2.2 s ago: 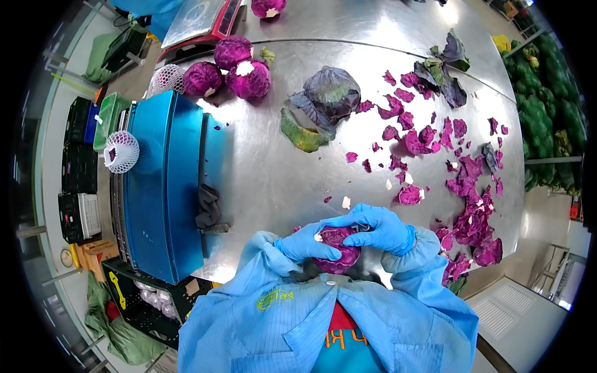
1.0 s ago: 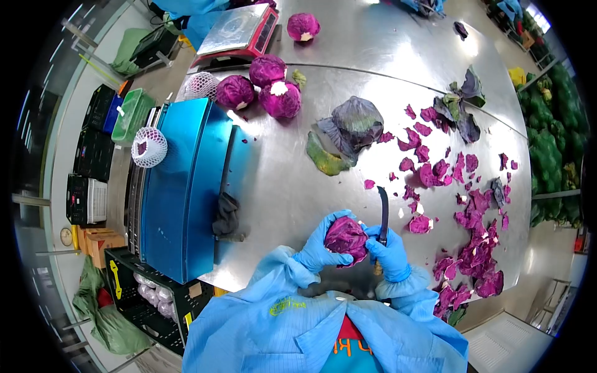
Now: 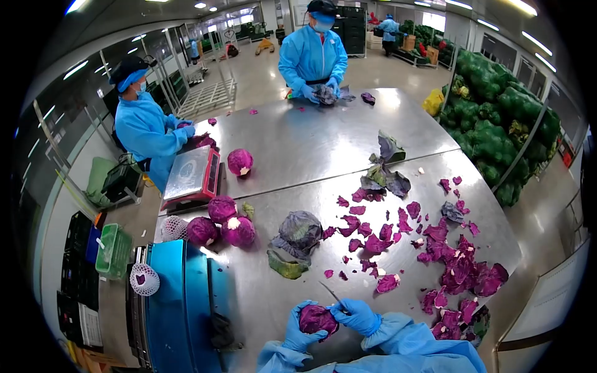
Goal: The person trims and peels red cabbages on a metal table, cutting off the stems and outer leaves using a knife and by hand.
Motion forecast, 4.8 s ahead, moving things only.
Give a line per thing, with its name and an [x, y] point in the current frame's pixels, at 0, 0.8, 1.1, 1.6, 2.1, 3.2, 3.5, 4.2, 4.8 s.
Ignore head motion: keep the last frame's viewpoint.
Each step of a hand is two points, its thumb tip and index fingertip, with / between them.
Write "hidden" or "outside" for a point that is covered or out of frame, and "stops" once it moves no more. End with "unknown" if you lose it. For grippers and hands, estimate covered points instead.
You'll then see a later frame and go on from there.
small peeled red cabbage: [318, 322] [320, 320] [319, 322] [315, 320] [317, 325] [455, 358] hidden hidden hidden
curved knife with wooden handle: [338, 300] [366, 268] [341, 293] [333, 293] [338, 319] outside [409, 358] [337, 293] [426, 281]
left hand: [327, 335]/[309, 305] [317, 334]/[319, 296] [311, 331]/[323, 300] [308, 331]/[315, 300] [313, 337]/[321, 304] [346, 342]/[347, 330] [329, 345]/[325, 331] [312, 276]/[307, 262] [320, 239]/[294, 213]
right hand: [331, 313]/[333, 309] [356, 285]/[356, 273] [330, 316]/[327, 302] [324, 314]/[323, 302] [330, 317]/[333, 314] [465, 364]/[458, 359] outside [329, 295]/[325, 284] [419, 276]/[421, 268]

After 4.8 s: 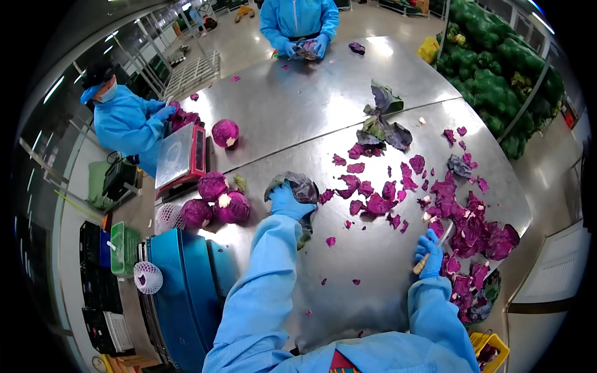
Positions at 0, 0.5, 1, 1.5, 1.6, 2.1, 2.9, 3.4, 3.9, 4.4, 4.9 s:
curved knife with wooden handle: [436, 245] [347, 268] [360, 268] [373, 268] [365, 267] [329, 260] [338, 307] [335, 292] [333, 279] [387, 295] [439, 305]
red cabbage with dark outer leaves: [293, 196] [335, 294] [327, 299] [330, 301] [325, 302] [325, 294] [317, 298] [320, 295] [320, 301] [298, 310] [290, 311]
large grey-green cabbage leaf: hidden hidden [349, 302] [347, 316] [349, 316] [360, 320] stops
grey-purple cabbage leaf: hidden hidden hidden hidden [350, 282] [339, 261] [355, 261] [355, 261] [355, 261] [355, 261] [392, 212]
left hand: [316, 206]/[286, 180] [331, 289]/[315, 284] [337, 305]/[318, 281] [348, 302]/[338, 281] [346, 298]/[333, 279] [342, 306]/[321, 281] [333, 311]/[300, 282] [338, 307]/[305, 279] [332, 316]/[309, 285] [307, 324]/[280, 292] [277, 301]/[270, 295]
right hand: [427, 240]/[430, 230] [340, 292]/[346, 269] [358, 277]/[366, 274] [361, 287]/[368, 276] [339, 315]/[344, 301] [329, 275]/[332, 260] [341, 313]/[344, 311] [344, 303]/[348, 301] [341, 290]/[342, 283] [318, 293]/[310, 280] [392, 238]/[386, 223]

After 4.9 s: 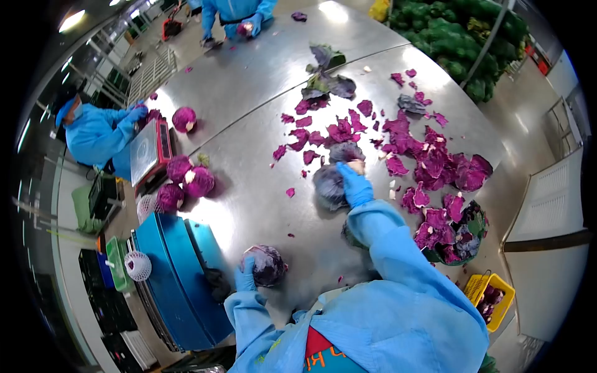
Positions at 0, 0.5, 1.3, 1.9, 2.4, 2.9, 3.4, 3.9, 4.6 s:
curved knife with wooden handle: [413, 240] [462, 241] [495, 198] [477, 177] [471, 130] [406, 111] [461, 158] [503, 215] [369, 215]
pile of purple leaf scraps: [434, 166] [434, 166] [434, 166] [427, 162] [408, 152] [397, 146] [457, 196] [470, 226] [458, 228]
large grey-green cabbage leaf: [353, 233] [353, 233] [408, 215] hidden hidden hidden hidden hidden hidden
grey-purple cabbage leaf: [345, 155] [366, 144] [366, 144] [366, 144] [366, 144] hidden hidden hidden hidden
left hand: [249, 257]/[245, 256] [344, 275]/[325, 250] [407, 252]/[388, 204] [474, 234]/[470, 205] [280, 135]/[269, 130] [391, 128]/[376, 115] [461, 184]/[450, 167] [471, 239]/[469, 229] [384, 233]/[381, 233]
right hand: [349, 179]/[340, 166] [461, 230]/[459, 224] [487, 204]/[495, 193] [480, 186]/[473, 179] [467, 140]/[464, 128] [412, 124]/[407, 117] [463, 173]/[457, 164] [493, 224]/[496, 213] [450, 245]/[456, 219]

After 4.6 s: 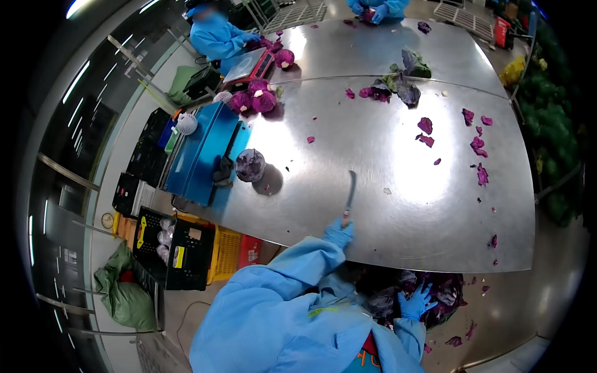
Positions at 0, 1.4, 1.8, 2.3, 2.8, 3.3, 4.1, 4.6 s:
curved knife with wooden handle: [350, 199] [289, 164] [318, 143] [352, 140] [378, 199] [351, 185] [311, 165] [334, 169]
red cabbage with dark outer leaves: [250, 165] [252, 164] [260, 174] [270, 191] [308, 178] [310, 188] [317, 183] [316, 186]
left hand: [350, 223]/[349, 222] [237, 147]/[234, 146] [246, 157]/[255, 161] [260, 188]/[257, 164] [300, 176]/[290, 162] [305, 200]/[290, 166] [315, 184]/[306, 160] [307, 191]/[303, 156]
right hand: [399, 296]/[426, 279] [281, 164]/[287, 162] [311, 142]/[314, 139] [345, 132]/[358, 130] [366, 199]/[373, 194] [316, 184]/[323, 174] [314, 174]/[324, 161] [336, 171]/[342, 170]

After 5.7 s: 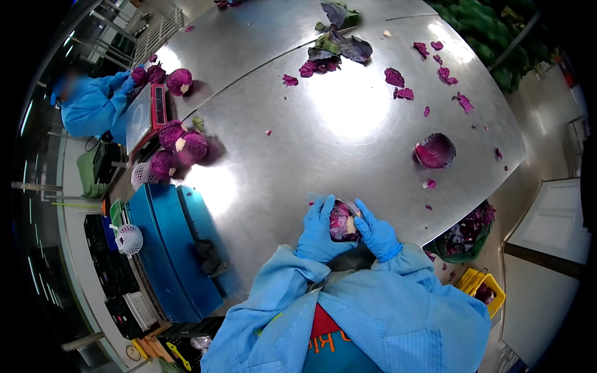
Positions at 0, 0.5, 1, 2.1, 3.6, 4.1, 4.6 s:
curved knife with wooden handle: hidden [345, 204] hidden hidden hidden [324, 213] [324, 202]
red cabbage with dark outer leaves: [343, 222] [341, 216] [341, 215] [319, 233] [313, 215] [320, 217] [327, 215]
left hand: [352, 241]/[327, 198] [351, 236]/[328, 199] [353, 236]/[323, 198] [332, 252]/[303, 213] [324, 231]/[298, 196] [336, 237]/[301, 198] [345, 226]/[310, 199]
right hand: [355, 222]/[360, 200] [353, 217]/[353, 193] [353, 200]/[350, 194] [369, 189]/[379, 165] [343, 214]/[343, 225] [333, 225]/[343, 229] [333, 206]/[346, 216]

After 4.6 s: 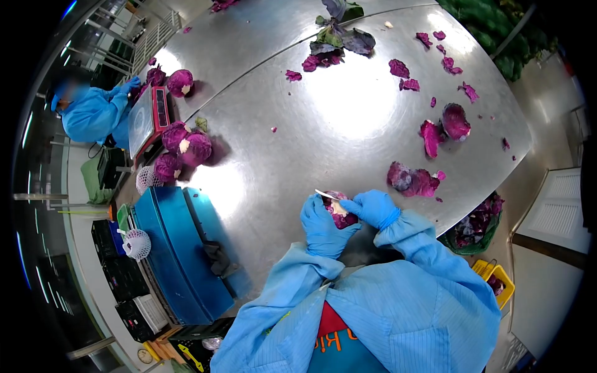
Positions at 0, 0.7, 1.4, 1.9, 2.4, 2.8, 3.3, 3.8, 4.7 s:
red cabbage with dark outer leaves: [338, 211] [337, 210] [339, 204] [341, 205] [342, 214] [315, 221] [329, 220] [337, 211] [317, 211]
left hand: [357, 222]/[320, 195] [355, 225]/[319, 194] [357, 217]/[319, 188] [358, 218]/[329, 190] [350, 233]/[335, 199] [322, 248]/[295, 211] [344, 241]/[315, 201] [353, 224]/[326, 197] [321, 221]/[290, 203]
right hand: [344, 202]/[357, 212] [351, 211]/[361, 220] [342, 199]/[357, 208] [343, 193]/[351, 197] [345, 189]/[346, 183] [405, 180]/[403, 168] [326, 212]/[331, 195] [349, 195]/[352, 191] [334, 200]/[343, 204]

